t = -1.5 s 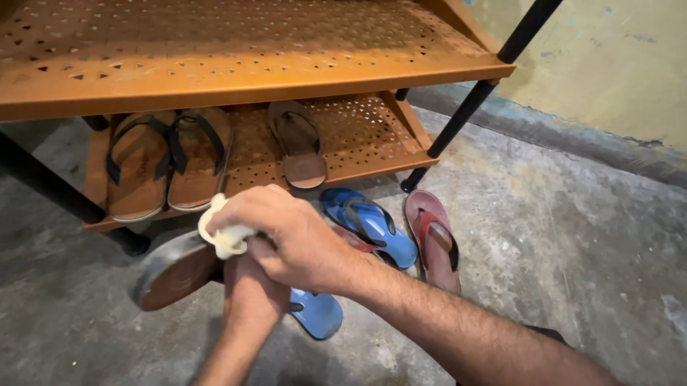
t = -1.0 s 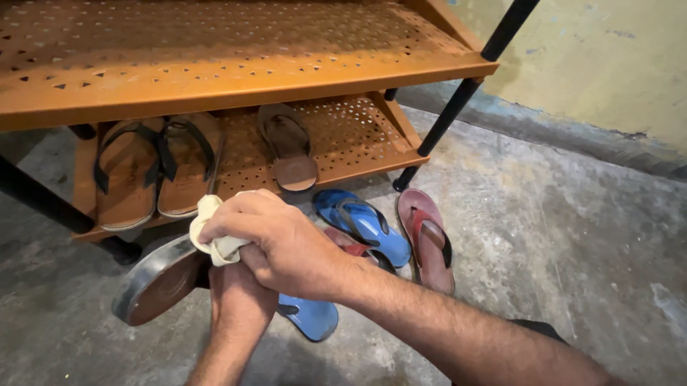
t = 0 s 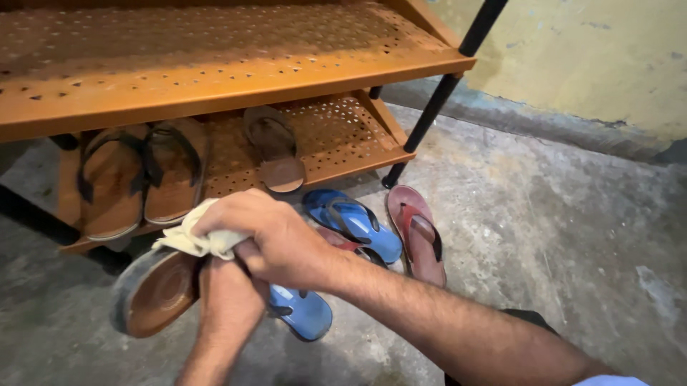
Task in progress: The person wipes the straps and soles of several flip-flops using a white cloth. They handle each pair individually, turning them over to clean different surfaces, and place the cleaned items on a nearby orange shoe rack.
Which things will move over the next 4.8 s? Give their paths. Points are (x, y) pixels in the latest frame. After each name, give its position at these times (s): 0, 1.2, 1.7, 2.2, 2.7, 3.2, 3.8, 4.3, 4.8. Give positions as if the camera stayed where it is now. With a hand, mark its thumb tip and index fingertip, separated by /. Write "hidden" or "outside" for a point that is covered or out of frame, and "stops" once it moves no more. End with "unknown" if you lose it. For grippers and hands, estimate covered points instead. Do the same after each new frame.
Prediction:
brown leather sandal: (172, 287) (183, 240) (178, 240) (172, 250) (181, 249) (145, 262) (149, 281) (140, 289) (147, 280)
white cloth: (202, 234) (237, 222) (255, 205) (240, 208) (260, 189) (234, 200) (220, 220) (240, 213) (262, 231)
left hand: (256, 251)/(247, 231) (240, 238)/(231, 218) (221, 229)/(215, 225) (203, 225)/(222, 247) (193, 226)/(212, 247) (188, 220)/(201, 238) (232, 235)/(238, 260) (220, 228)/(229, 252) (178, 220)/(196, 217)
right hand: (243, 240)/(206, 228) (266, 222)/(250, 207) (277, 198)/(269, 177) (268, 242)/(245, 218) (287, 198)/(273, 181) (252, 224)/(246, 211) (245, 236)/(220, 217) (250, 228)/(241, 217) (262, 240)/(263, 223)

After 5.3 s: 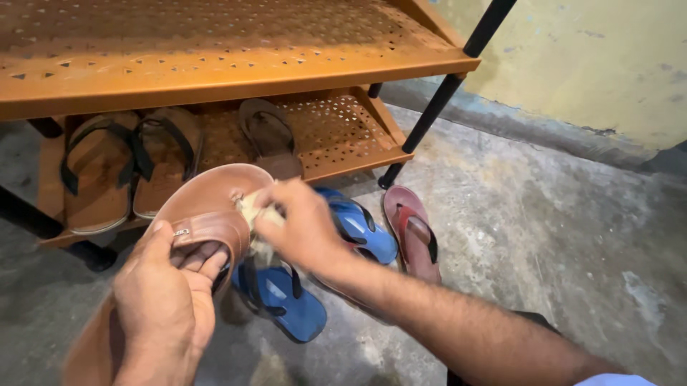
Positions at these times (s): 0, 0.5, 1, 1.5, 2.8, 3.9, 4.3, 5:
brown leather sandal: (188, 241) (192, 221) (218, 239) (218, 243) (202, 233) (155, 230) (164, 237) (170, 250)
white cloth: (258, 214) (242, 257) (261, 239) (260, 243) (255, 212) (277, 217) (246, 245) (248, 238)
left hand: (157, 226)/(172, 216) (138, 231)/(166, 230) (206, 239)/(206, 272) (260, 258)/(221, 260) (189, 232)/(214, 233) (145, 234)/(162, 224) (165, 238)/(185, 230) (167, 244)/(190, 231)
right hand: (257, 218)/(260, 204) (240, 227)/(244, 221) (245, 223)/(254, 212) (240, 237)/(246, 228) (265, 220)/(251, 203) (283, 219)/(273, 206) (258, 239)/(242, 228) (262, 249)/(251, 227)

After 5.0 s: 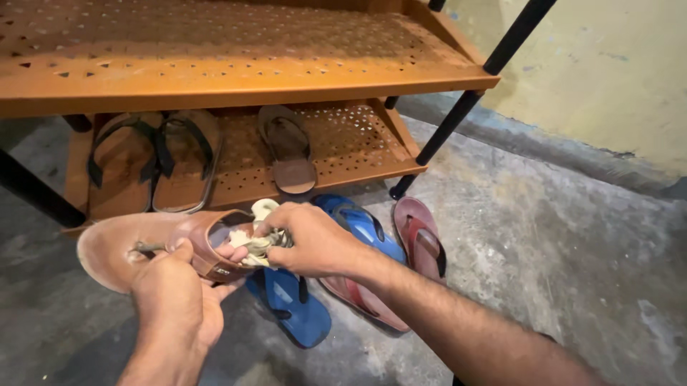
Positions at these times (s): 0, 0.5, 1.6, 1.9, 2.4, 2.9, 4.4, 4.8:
brown leather sandal: (182, 247) (176, 221) (221, 223) (238, 223) (226, 227) (256, 228) (216, 228) (219, 236)
white cloth: (260, 238) (230, 224) (269, 220) (228, 241) (264, 232) (230, 261) (266, 226) (269, 241)
left hand: (180, 241)/(202, 228) (194, 220)/(215, 220) (159, 203)/(171, 210) (175, 209)/(187, 215) (158, 211)/(172, 216) (191, 220)/(198, 222) (151, 218)/(173, 220) (160, 222)/(174, 232)
right hand: (272, 250)/(262, 227) (236, 273)/(227, 249) (271, 221)/(270, 214) (272, 233)/(248, 215) (294, 226)/(272, 219) (279, 238)/(251, 220) (280, 228)/(294, 199) (279, 238)/(287, 220)

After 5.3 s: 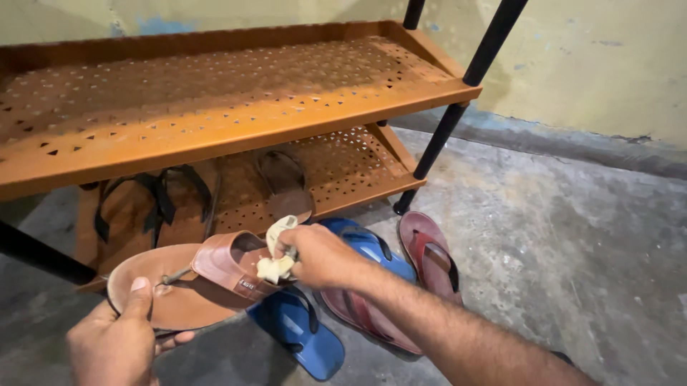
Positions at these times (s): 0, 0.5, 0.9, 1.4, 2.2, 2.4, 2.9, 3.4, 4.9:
brown leather sandal: (209, 279) (213, 278) (212, 277) (208, 279) (210, 277) (209, 280) (205, 279) (201, 274) (227, 282)
white cloth: (277, 253) (294, 245) (276, 250) (273, 260) (294, 250) (266, 257) (261, 261) (279, 249) (271, 245)
left hand: (141, 282)/(159, 289) (144, 279)/(163, 277) (149, 275)/(168, 276) (146, 278)/(162, 281) (149, 277)/(169, 274) (147, 277)/(168, 275) (141, 276)/(163, 270) (142, 275)/(162, 269) (154, 266)/(160, 274)
right hand: (292, 263)/(280, 252) (289, 261)/(293, 225) (293, 268)/(273, 257) (299, 260)/(283, 253) (292, 250)/(296, 228) (276, 265)/(275, 232) (278, 268)/(272, 249) (269, 268)/(282, 252) (268, 251)/(257, 233)

